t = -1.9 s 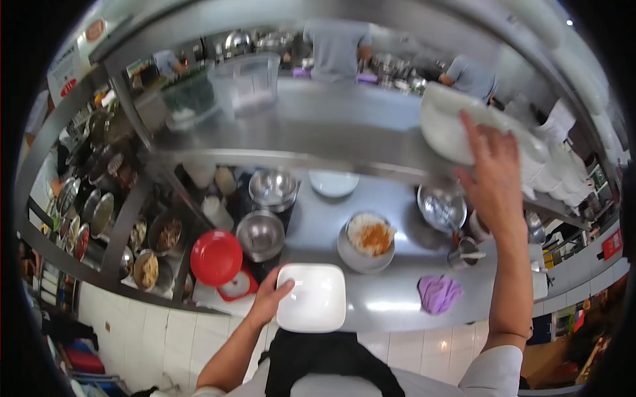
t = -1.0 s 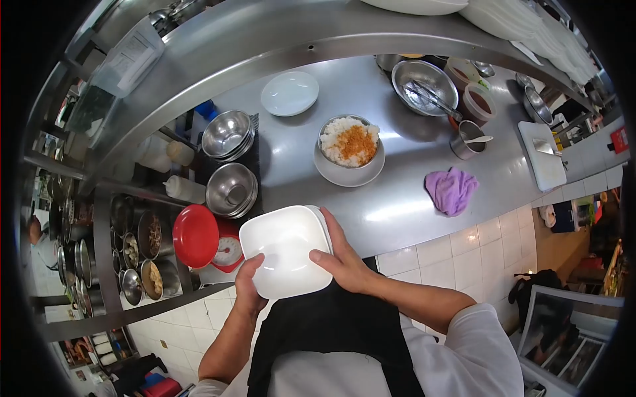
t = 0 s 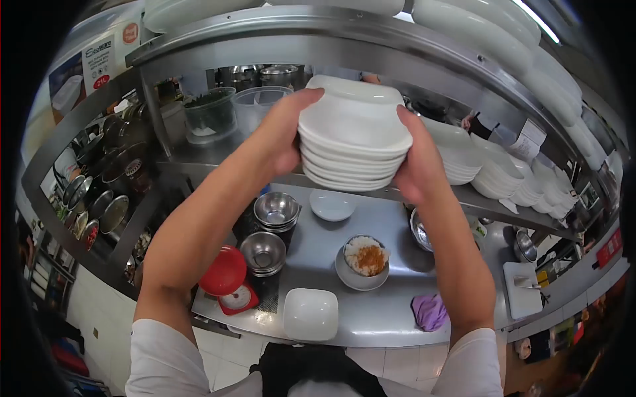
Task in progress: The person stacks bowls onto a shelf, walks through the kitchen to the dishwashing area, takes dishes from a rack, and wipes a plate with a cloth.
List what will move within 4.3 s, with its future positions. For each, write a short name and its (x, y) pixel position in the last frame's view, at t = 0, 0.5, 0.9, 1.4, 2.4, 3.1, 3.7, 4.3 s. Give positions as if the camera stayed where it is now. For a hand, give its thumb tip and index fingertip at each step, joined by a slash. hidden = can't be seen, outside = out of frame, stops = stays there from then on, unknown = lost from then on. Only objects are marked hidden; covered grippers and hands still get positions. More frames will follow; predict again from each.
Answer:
stack of wide white square bowls: (353, 134) (384, 127) (390, 122) stops
stack of small white square bowls: (310, 315) (310, 315) (310, 315) (310, 315) (310, 316) (279, 127) (286, 118) (309, 129)
left hand: (320, 87)/(337, 99) (353, 81)/(369, 90) (320, 109)/(306, 89) (263, 111)/(260, 104) (289, 321)/(286, 300) (250, 87)/(274, 109) (278, 140)/(260, 106) (300, 322)/(310, 294)
right hand: (404, 103)/(377, 103) (420, 158)/(417, 137) (417, 219)/(425, 192) (346, 278)/(342, 266) (329, 319)/(334, 296) (330, 109)/(312, 110) (308, 188)/(329, 154) (308, 332)/(306, 326)

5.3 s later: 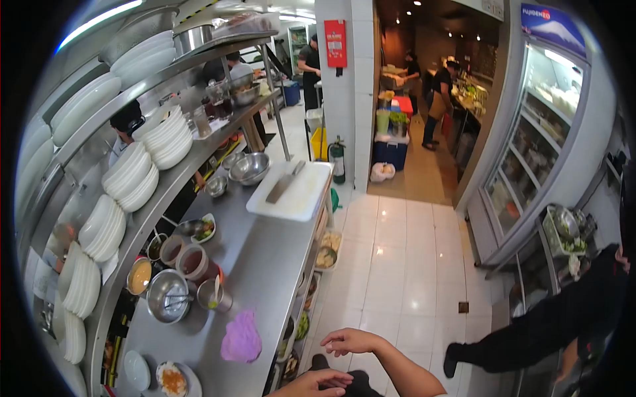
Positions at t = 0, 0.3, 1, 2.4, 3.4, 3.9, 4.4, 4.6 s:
left hand: (342, 391)/(350, 379) (367, 310)/(371, 305) (345, 264)/(337, 263) (370, 188)/(371, 189) (410, 143)/(409, 145) (406, 149)/(405, 151) (412, 150)/(410, 150) (425, 143)/(423, 144)
right hand: (329, 344)/(323, 343) (391, 274)/(387, 277) (417, 305)/(419, 309) (443, 192)/(443, 195) (484, 160)/(489, 164) (475, 96)/(479, 94) (449, 189)/(449, 193) (454, 169)/(454, 174)

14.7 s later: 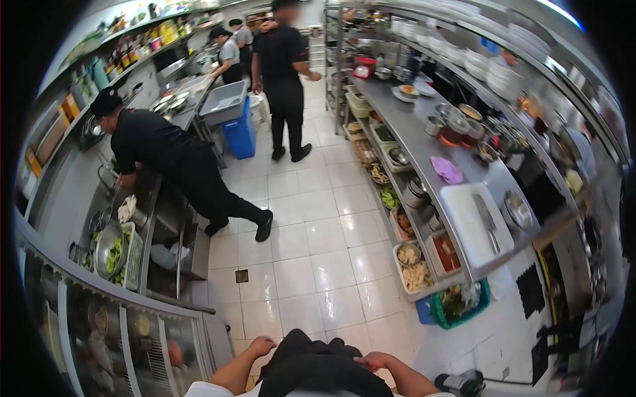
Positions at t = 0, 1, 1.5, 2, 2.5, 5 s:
left hand: (276, 343)/(272, 343) (295, 202)/(295, 206) (299, 204)/(294, 214) (305, 124)/(303, 129) (286, 157)/(287, 162) (296, 72)/(294, 75)
right hand: (354, 356)/(358, 365) (379, 269)/(377, 272) (347, 148)/(347, 152) (366, 170)/(368, 174) (322, 100)/(321, 102) (320, 74)/(319, 76)

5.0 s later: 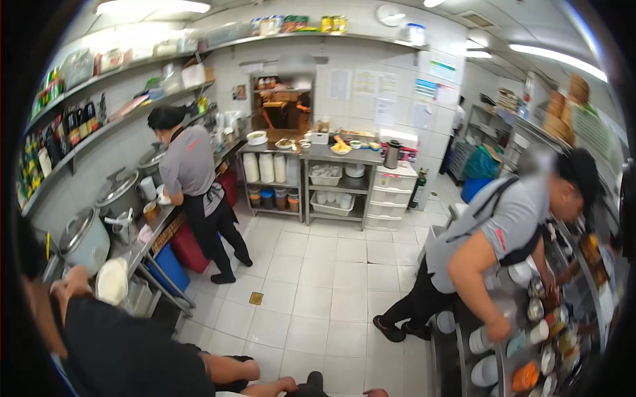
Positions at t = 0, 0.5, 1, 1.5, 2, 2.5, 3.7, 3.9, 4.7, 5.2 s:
left hand: (299, 389)/(291, 389) (311, 316)/(306, 319) (283, 331)/(283, 331) (308, 241)/(306, 242) (374, 212)/(372, 215) (369, 219)/(365, 222) (418, 194)/(415, 196) (429, 195)/(427, 198) (449, 182)/(446, 183) (453, 177)/(451, 179)
right hand: (367, 395)/(363, 393) (375, 383)/(375, 385) (372, 281)/(372, 285) (387, 294)/(387, 298) (396, 267)/(395, 272) (423, 225)/(423, 230) (464, 204)/(464, 206) (461, 204)/(460, 204) (474, 214)/(473, 216) (488, 164)/(488, 164)

